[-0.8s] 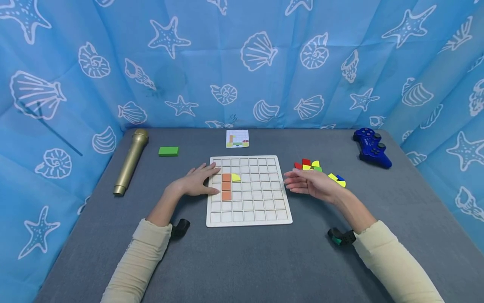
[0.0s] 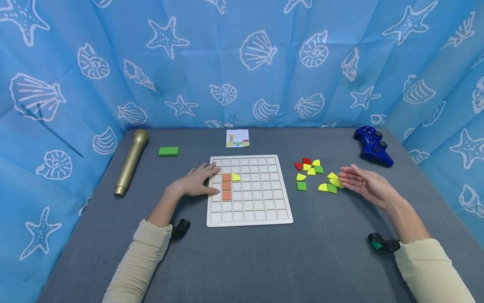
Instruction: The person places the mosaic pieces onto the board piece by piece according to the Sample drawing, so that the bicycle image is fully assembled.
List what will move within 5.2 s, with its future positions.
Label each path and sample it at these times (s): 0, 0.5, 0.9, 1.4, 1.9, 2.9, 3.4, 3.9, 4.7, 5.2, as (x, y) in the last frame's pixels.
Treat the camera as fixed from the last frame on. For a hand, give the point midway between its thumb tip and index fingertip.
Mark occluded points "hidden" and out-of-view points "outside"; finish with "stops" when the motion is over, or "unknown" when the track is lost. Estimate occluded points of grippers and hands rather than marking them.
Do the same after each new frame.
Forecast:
yellow quarter-circle tile: (340, 184) (340, 184) (340, 184) (340, 184) (342, 187) (342, 181) (323, 180) (289, 187) (251, 194) (229, 202)
right hand: (351, 168) (361, 172) (356, 171) (350, 176) (344, 182) (343, 182) (326, 179) (293, 186) (256, 194) (233, 203)

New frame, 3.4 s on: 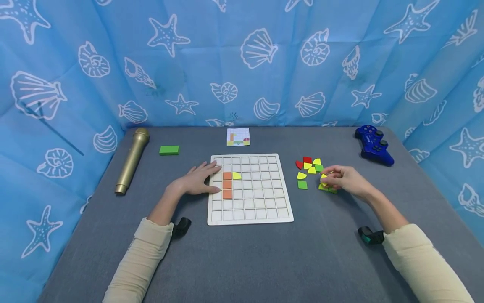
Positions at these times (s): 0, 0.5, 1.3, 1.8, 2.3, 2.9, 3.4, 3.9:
yellow quarter-circle tile: (324, 178) (290, 186) (252, 192) (231, 201) (215, 203) stops
right hand: (326, 177) (293, 185) (256, 193) (234, 201) (219, 204) (217, 201) stops

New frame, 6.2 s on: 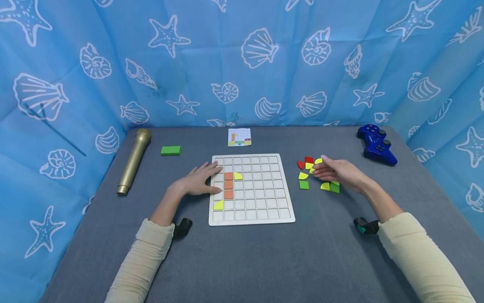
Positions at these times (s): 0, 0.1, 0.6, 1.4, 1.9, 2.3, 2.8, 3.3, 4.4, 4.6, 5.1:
yellow quarter-circle tile: (325, 186) (325, 186) (325, 186) (326, 183) (322, 174) (302, 180) (276, 186) (251, 196) (228, 204) stops
right hand: (322, 163) (323, 165) (325, 180) (327, 183) (324, 176) (306, 179) (282, 187) (257, 196) (233, 203) stops

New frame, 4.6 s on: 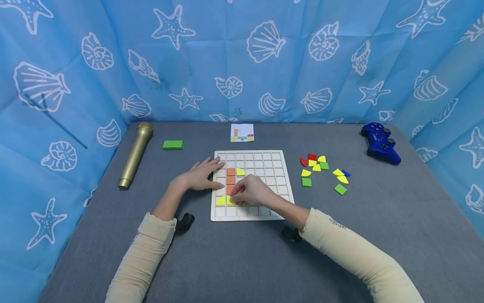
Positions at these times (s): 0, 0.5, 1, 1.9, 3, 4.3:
right hand: (236, 200) (236, 199) (237, 199) (259, 186) (342, 168) (349, 173)

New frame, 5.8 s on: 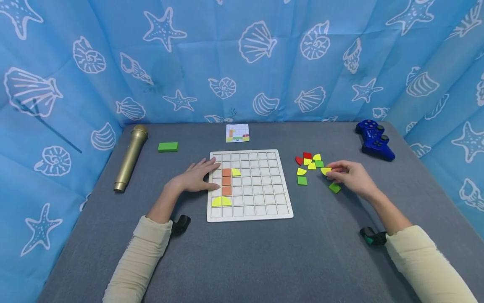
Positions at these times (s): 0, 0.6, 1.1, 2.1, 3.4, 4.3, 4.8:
yellow quarter-circle tile: (326, 171) (293, 181) (272, 189) (229, 205) (217, 210) stops
right hand: (332, 171) (300, 181) (278, 189) (235, 205) (223, 211) stops

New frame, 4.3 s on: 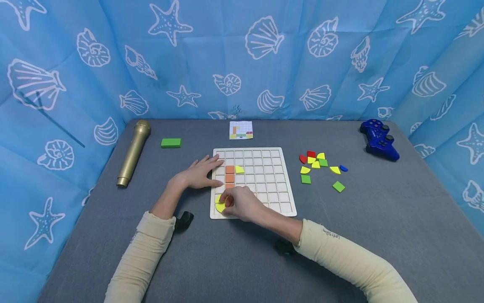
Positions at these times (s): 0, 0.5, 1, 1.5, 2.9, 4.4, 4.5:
right hand: (226, 209) (226, 209) (226, 208) (228, 204) (314, 161) (305, 168) (303, 168)

